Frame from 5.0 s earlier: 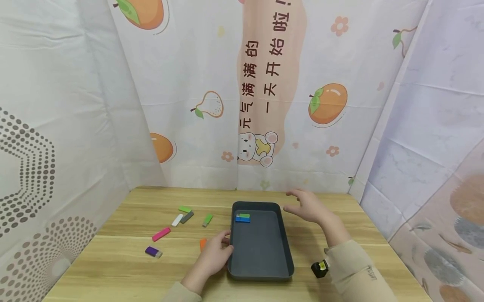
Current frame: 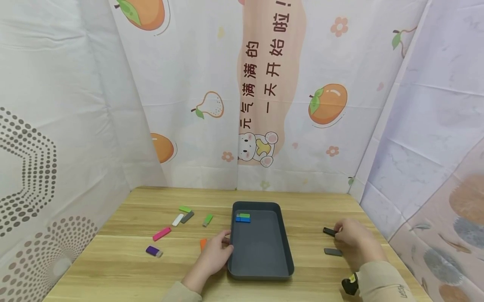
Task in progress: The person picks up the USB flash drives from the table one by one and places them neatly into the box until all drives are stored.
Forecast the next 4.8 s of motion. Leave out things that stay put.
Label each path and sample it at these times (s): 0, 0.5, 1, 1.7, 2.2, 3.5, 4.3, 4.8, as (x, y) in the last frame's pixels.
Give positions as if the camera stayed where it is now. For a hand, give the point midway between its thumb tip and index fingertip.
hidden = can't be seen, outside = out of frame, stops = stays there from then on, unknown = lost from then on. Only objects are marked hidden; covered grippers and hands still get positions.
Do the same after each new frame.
black USB flash drive: (331, 232) (328, 228) (322, 221) (309, 215) (298, 209) (269, 203) (252, 210) (244, 216)
right hand: (337, 237) (334, 235) (328, 228) (314, 221) (302, 214) (272, 207) (255, 215) (248, 220)

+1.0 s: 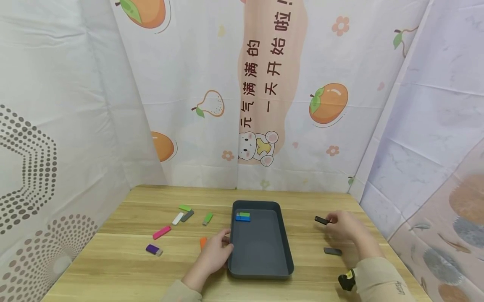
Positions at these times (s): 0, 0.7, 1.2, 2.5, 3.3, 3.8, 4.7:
black USB flash drive: (322, 221) (309, 214) (298, 208) (269, 202) (252, 209) (244, 215) (241, 221)
right hand: (328, 227) (314, 220) (302, 214) (272, 206) (255, 214) (248, 219) (245, 224)

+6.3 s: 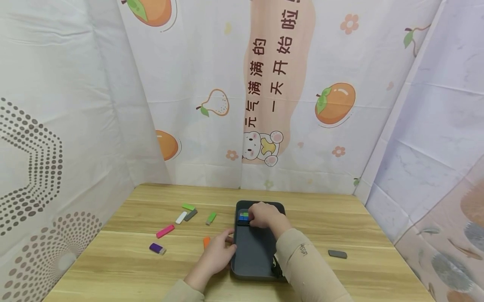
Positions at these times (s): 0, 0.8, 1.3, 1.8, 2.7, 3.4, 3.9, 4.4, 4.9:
right hand: (249, 226) (254, 213) (262, 208) (275, 211) (300, 222) (322, 236) (335, 249) (339, 255) (340, 256)

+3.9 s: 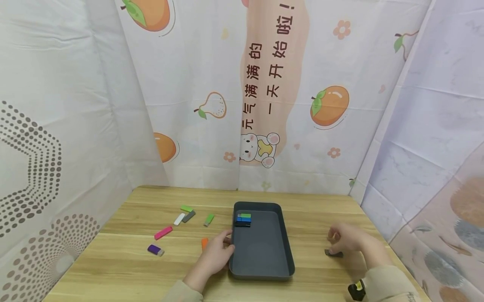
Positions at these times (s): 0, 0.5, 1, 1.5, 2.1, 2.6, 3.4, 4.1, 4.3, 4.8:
gray USB flash drive: (334, 253) (331, 252) (331, 252) (330, 248) (328, 247) (325, 245) (319, 238) (312, 227) (308, 224) (299, 216)
right hand: (331, 248) (336, 254) (336, 254) (336, 253) (336, 253) (332, 252) (325, 245) (316, 234) (313, 231) (303, 223)

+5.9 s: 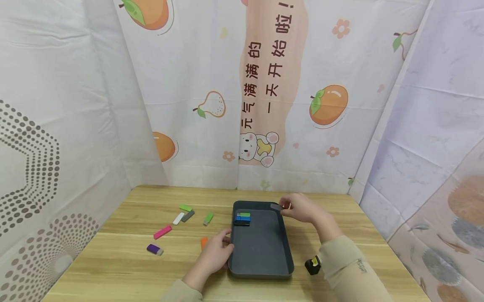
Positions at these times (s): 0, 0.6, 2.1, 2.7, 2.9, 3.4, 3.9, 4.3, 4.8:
gray USB flash drive: (277, 206) (266, 205) (245, 214) (243, 222) (242, 224) (239, 227) stops
right hand: (280, 213) (268, 211) (251, 220) (247, 226) (245, 227) (243, 231) stops

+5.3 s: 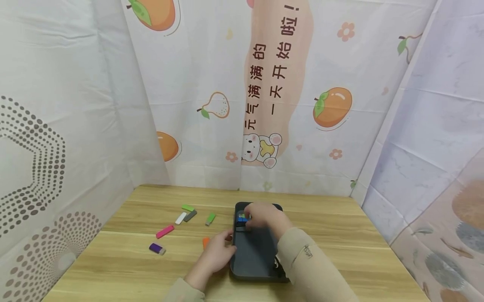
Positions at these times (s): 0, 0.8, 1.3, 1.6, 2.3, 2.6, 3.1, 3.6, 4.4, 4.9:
left hand: (233, 242) (227, 224) (227, 212) (227, 214) (228, 220) (225, 221) (213, 220) (198, 216) (172, 236) (161, 249)
right hand: (245, 226) (257, 200) (279, 196) (285, 205) (294, 226) (291, 232) (287, 241) stops

